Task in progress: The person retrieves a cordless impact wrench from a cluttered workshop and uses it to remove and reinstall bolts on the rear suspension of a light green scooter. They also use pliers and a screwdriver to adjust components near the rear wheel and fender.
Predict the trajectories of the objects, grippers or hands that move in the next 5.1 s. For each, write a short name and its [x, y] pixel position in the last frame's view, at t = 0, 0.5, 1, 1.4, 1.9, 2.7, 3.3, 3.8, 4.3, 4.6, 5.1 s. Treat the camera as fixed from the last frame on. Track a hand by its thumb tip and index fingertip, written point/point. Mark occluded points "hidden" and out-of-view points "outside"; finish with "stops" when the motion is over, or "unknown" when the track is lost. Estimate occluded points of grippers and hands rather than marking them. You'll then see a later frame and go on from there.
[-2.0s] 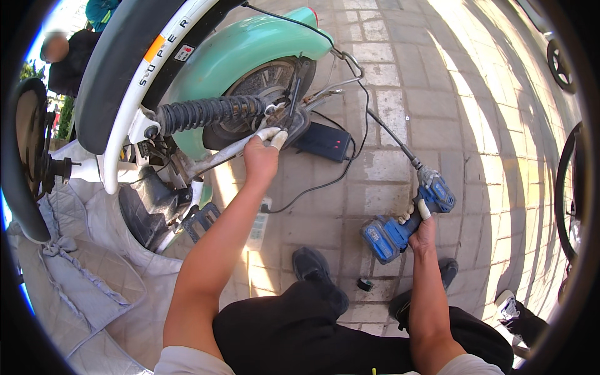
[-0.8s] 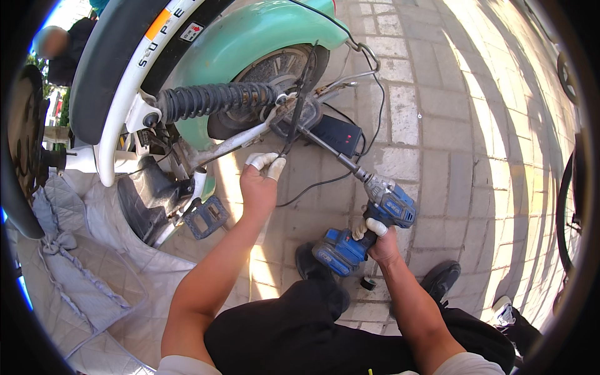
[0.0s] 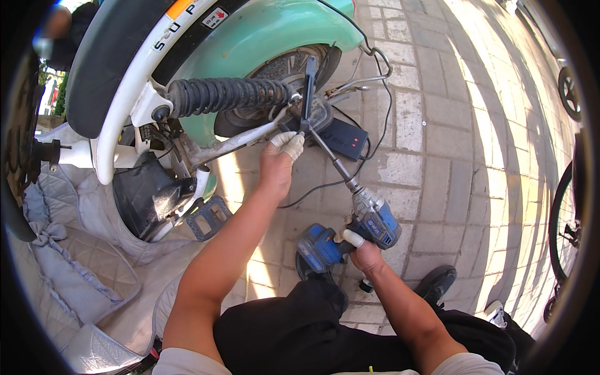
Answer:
blue cordless impact wrench: [369, 219] [371, 218] [368, 221] [369, 222] [375, 221] [441, 204] stops
black flat metal bracket strip: [307, 92] [309, 90] [309, 90] [308, 89] [308, 89] [309, 89] [314, 94] [328, 95] [394, 166] [402, 163] [399, 158]
dark plastic axle cover: [313, 114] [313, 114] [313, 114] [313, 114] [313, 114] [310, 119] [300, 123] [312, 131] [365, 185] [367, 183] [364, 180]
left hand: [297, 141]/[296, 135] [297, 136]/[295, 132] [297, 137]/[296, 133] [297, 136]/[296, 132] [295, 137]/[292, 133] [296, 138]/[294, 135] [304, 141]/[302, 137] [311, 148]/[313, 146] [359, 198]/[359, 193] [355, 197]/[361, 189] [354, 196]/[363, 182]
right hand: [344, 233]/[346, 224] [348, 230]/[351, 224] [343, 231]/[346, 225] [342, 233]/[344, 225] [354, 234]/[357, 222] [397, 159]/[402, 157] [314, 126]/[310, 114] [328, 143]/[333, 137] [370, 195]/[368, 191] [367, 203]/[369, 201] [360, 199]/[369, 199]

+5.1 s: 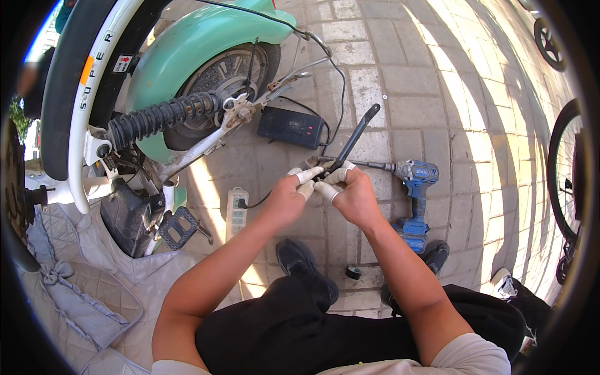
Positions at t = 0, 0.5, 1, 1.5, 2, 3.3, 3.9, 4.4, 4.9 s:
black flat metal bracket strip: [354, 138] [342, 127] [331, 129] [335, 126] [343, 130] [321, 105] [308, 100] [284, 90] [265, 77]
dark plastic axle cover: [314, 168] [309, 166] [308, 169] [304, 168] [295, 169] [281, 173] [274, 167] [265, 148] [252, 129]
left hand: [312, 185]/[321, 170] [305, 183]/[311, 164] [306, 187]/[311, 168] [304, 185]/[304, 171] [294, 176]/[285, 163] [271, 190]/[269, 163] [262, 185]/[263, 160] [260, 163]/[260, 138] [249, 143]/[249, 115]
right hand: [320, 187]/[328, 186] [312, 182]/[314, 165] [312, 177]/[313, 163] [318, 178]/[313, 160] [312, 169]/[315, 160] [296, 156]/[296, 147] [280, 146]/[282, 137] [267, 128]/[276, 123] [259, 112]/[261, 108]

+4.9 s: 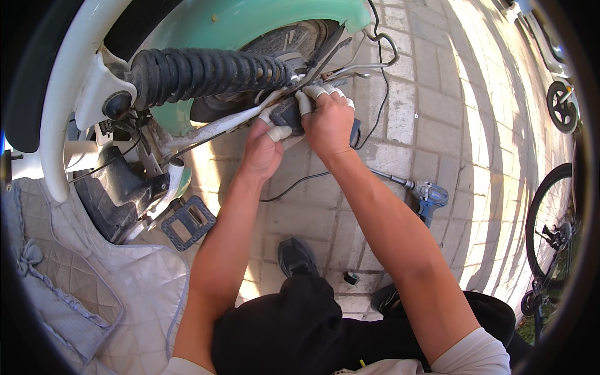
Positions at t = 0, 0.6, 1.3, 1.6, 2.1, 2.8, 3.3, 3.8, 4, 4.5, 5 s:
dark plastic axle cover: [290, 115] [286, 113] [286, 114] [284, 113] [284, 112] [283, 112] [284, 113] [283, 112] [281, 112] [281, 111] [296, 104]
left hand: [287, 131]/[289, 99] [281, 121]/[282, 102] [282, 121]/[283, 104] [281, 119]/[281, 102] [281, 120]/[282, 103] [281, 120]/[282, 103] [281, 119]/[280, 102] [280, 119]/[279, 101] [279, 119]/[277, 101] [277, 120]/[276, 101] [285, 134]/[283, 124]
right hand: [304, 99]/[307, 96] [298, 99]/[303, 94] [298, 101]/[303, 94] [298, 102]/[303, 96] [298, 95]/[306, 90] [301, 101]/[305, 95] [296, 94]/[305, 92] [296, 96]/[305, 92] [295, 98]/[304, 93] [290, 98]/[303, 93] [442, 184]/[457, 188]

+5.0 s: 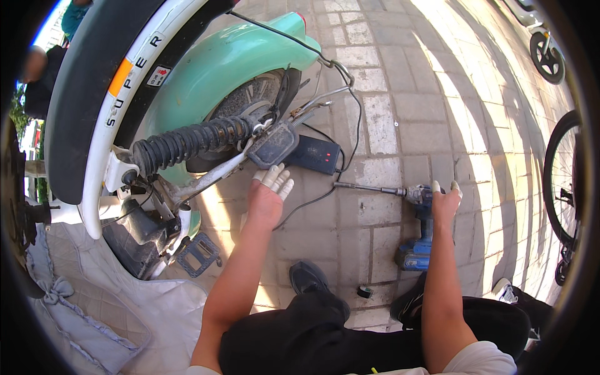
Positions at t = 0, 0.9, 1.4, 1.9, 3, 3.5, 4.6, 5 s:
blue cordless impact wrench: [423, 202] [419, 216] [360, 225] [361, 225] [357, 225] [357, 224] [430, 185] [427, 189]
left hand: [272, 170]/[271, 162] [339, 152]/[353, 149] [288, 151]/[295, 151] [288, 151]/[295, 150] [288, 150]/[294, 148] [289, 149]/[294, 147] [321, 165]/[322, 159] [345, 280]/[345, 248]
right hand: [438, 183]/[456, 182] [413, 238]/[400, 216] [345, 240]/[341, 230] [347, 240]/[340, 231] [344, 240]/[337, 231] [345, 239]/[337, 229] [450, 181]/[452, 182] [478, 265]/[484, 260]

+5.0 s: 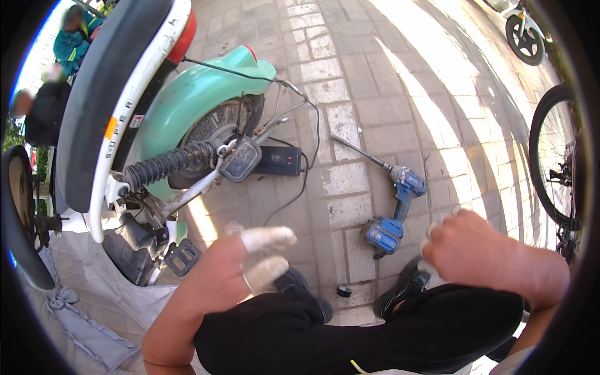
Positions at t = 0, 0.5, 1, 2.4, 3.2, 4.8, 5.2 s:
left hand: [284, 267]/[288, 241] [368, 289]/[356, 268] unknown
right hand: [439, 259]/[446, 254] [410, 277]/[406, 273] outside/[378, 356] outside unknown

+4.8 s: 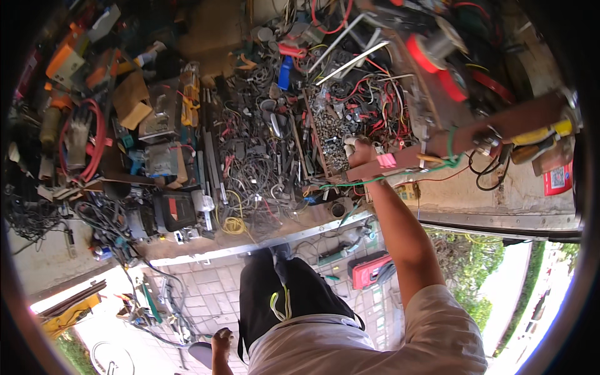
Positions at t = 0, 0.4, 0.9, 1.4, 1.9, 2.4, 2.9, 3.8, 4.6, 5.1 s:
left hand: [228, 331]/[228, 329] [219, 326]/[220, 325] [209, 291]/[209, 288] [336, 264]/[339, 248] [289, 271]/[289, 259] [268, 308]/[269, 299] [239, 337]/[239, 332] [210, 371]/[212, 368] [192, 338]/[193, 336] [187, 338]/[187, 336]
right hand: [346, 145]/[346, 141] [341, 139]/[342, 136] [364, 141]/[363, 140] [331, 241]/[322, 237] [298, 267]/[296, 276] [271, 304]/[274, 312] [246, 324]/[253, 331] [178, 352]/[179, 348] [175, 321]/[173, 316] [178, 318]/[173, 313]

